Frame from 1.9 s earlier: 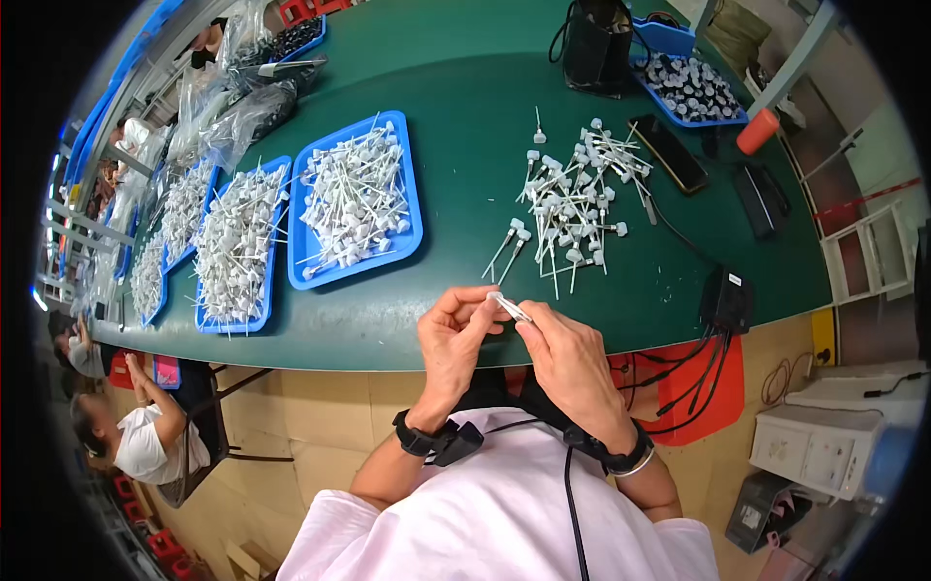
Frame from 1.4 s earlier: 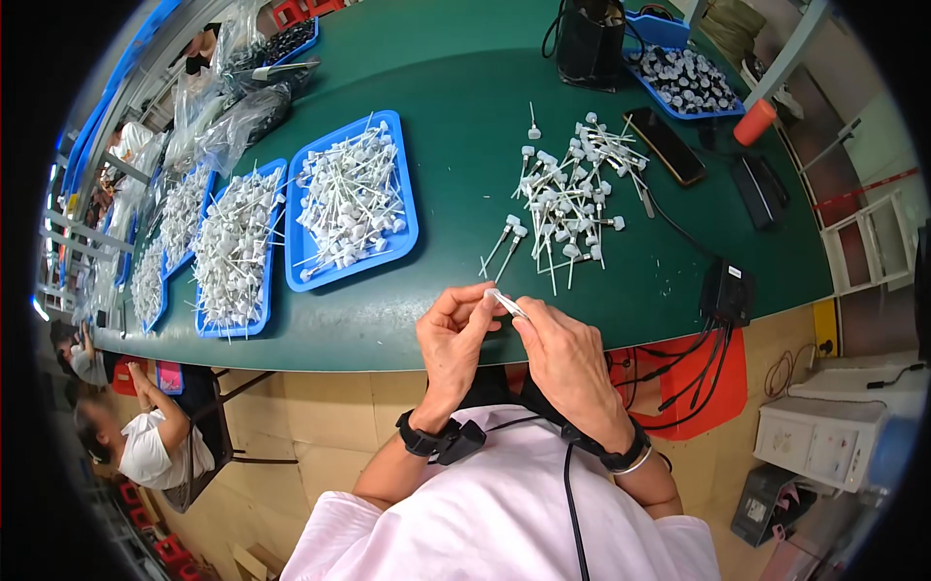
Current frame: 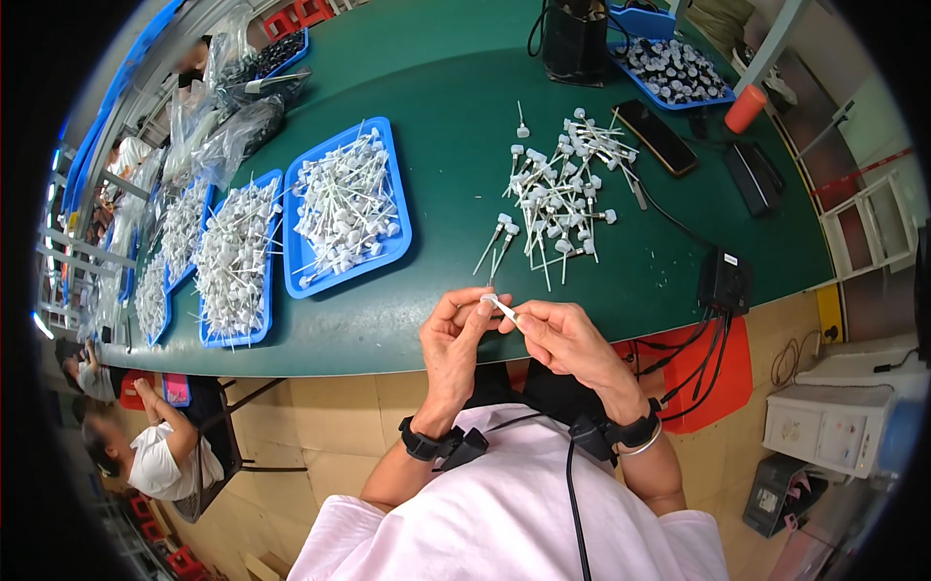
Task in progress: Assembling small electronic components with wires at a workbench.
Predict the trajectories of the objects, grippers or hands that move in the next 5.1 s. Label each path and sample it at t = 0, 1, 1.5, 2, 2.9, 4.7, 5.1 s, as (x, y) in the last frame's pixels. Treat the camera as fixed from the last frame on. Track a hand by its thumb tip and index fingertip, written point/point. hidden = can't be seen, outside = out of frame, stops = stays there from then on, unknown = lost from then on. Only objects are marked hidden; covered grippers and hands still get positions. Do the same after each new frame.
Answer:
white-tipped tweezers: (511, 314) (511, 312) (524, 314) (525, 305) (516, 307) (561, 296) (559, 278)
left hand: (485, 304)/(489, 291) (487, 302)/(488, 289) (486, 298)/(485, 289) (485, 296)/(491, 284) (482, 292)/(489, 281) (490, 226)/(483, 224) (484, 232)/(480, 227)
right hand: (520, 315)/(504, 334) (521, 313)/(504, 331) (531, 317)/(520, 330) (532, 312)/(531, 301) (520, 319)/(524, 300) (565, 310)/(569, 293) (560, 293)/(565, 278)

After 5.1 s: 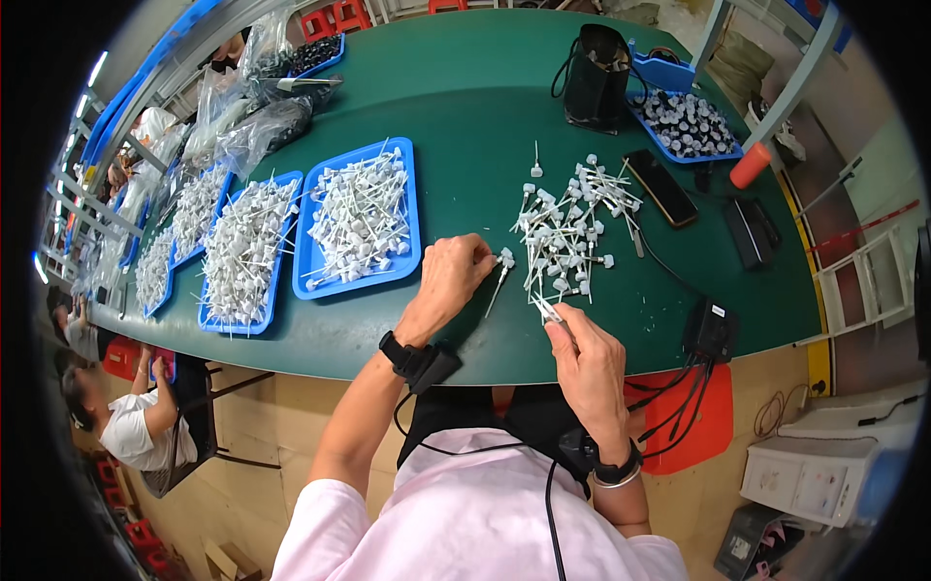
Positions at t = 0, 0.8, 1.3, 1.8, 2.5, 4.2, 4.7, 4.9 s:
white-tipped tweezers: (551, 314) (514, 336) stops
white wired component: (496, 260) (491, 319) (494, 327) stops
left hand: (487, 262)/(483, 257) (491, 327)/(486, 313) (491, 340)/(494, 320) stops
right hand: (551, 327)/(557, 314) (516, 349)/(519, 325) (518, 356)/(516, 329) (518, 356)/(517, 327) (517, 357)/(517, 330) (517, 351)/(516, 332) (522, 345)/(520, 343) (522, 346)/(519, 340)

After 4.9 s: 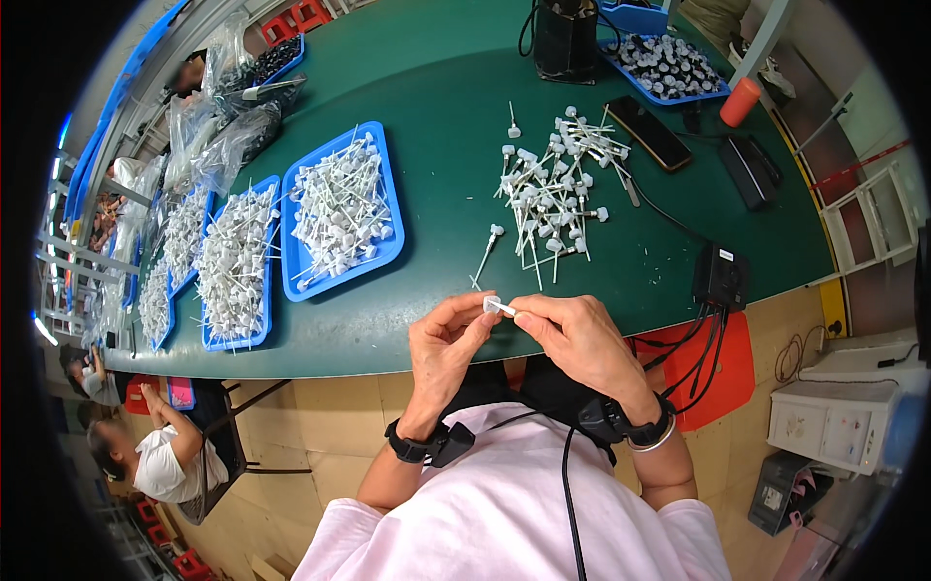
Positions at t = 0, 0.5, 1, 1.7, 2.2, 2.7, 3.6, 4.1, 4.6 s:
right hand: (521, 315)/(518, 310) (514, 317)/(502, 327) (514, 328)/(502, 328) (511, 334)/(511, 312) (507, 330)/(510, 309) (511, 331)/(506, 302) (517, 322)/(497, 325) stops

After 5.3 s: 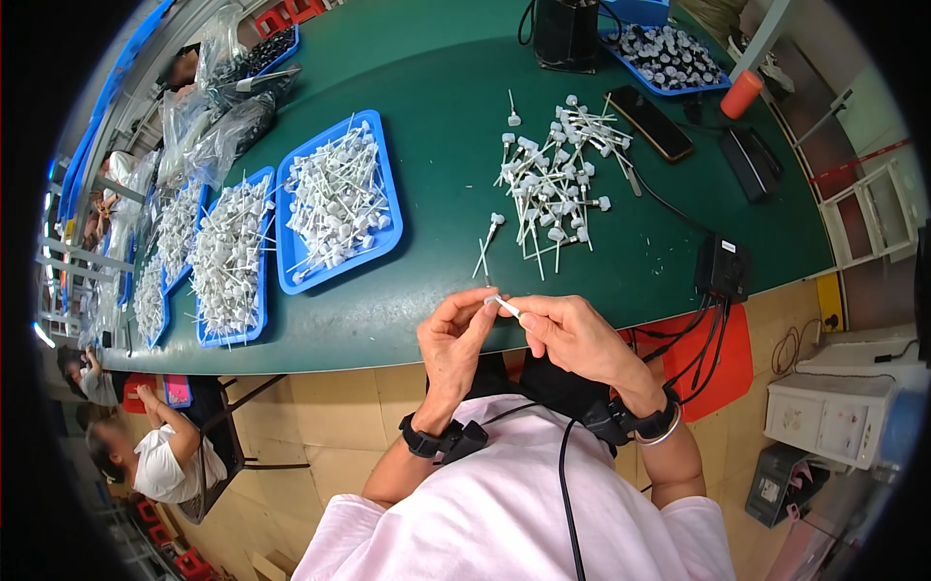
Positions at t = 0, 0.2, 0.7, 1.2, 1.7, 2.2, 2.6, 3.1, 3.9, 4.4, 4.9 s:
white-tipped tweezers: (514, 311) (514, 311) (514, 312) (513, 312) (513, 313) (529, 319) (528, 320) (549, 313) (530, 298) (509, 312) (503, 312)
white wired component: (490, 296) (489, 295) (489, 296) (489, 294) (489, 297) (490, 291) (481, 292) (350, 212) hidden hidden hidden
white wired component: (493, 228) (493, 228) (493, 228) (493, 228) (493, 228) (493, 228) (493, 228) (493, 228) (508, 293) (492, 302) (490, 304)
left hand: (491, 307)/(492, 290) (491, 305)/(492, 289) (490, 306)/(490, 290) (490, 305)/(490, 288) (491, 307)/(490, 289) (488, 296)/(492, 284) (480, 294)/(483, 287) (362, 217)/(357, 200) (508, 309)/(506, 290) (488, 314)/(492, 294) (486, 318)/(488, 298)
right hand: (523, 316)/(505, 313) (524, 317)/(503, 312) (522, 318)/(503, 306) (522, 319)/(505, 307) (520, 318)/(505, 317) (536, 326)/(521, 319) (538, 333)/(520, 322) (552, 324)/(536, 313) (538, 310)/(538, 292) (519, 328)/(518, 306) (514, 327)/(513, 306)

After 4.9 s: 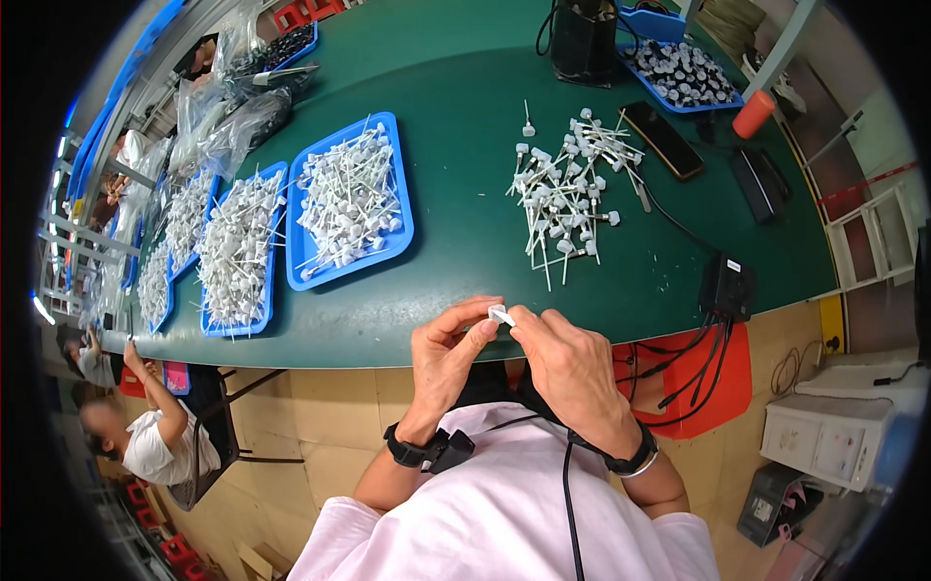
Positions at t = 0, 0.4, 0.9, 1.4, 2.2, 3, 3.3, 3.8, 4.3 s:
right hand: (519, 336)/(519, 314) (518, 335)/(519, 315) (518, 333)/(517, 315) (520, 325)/(513, 337) (520, 327)/(507, 340) (521, 335)/(525, 320) stops

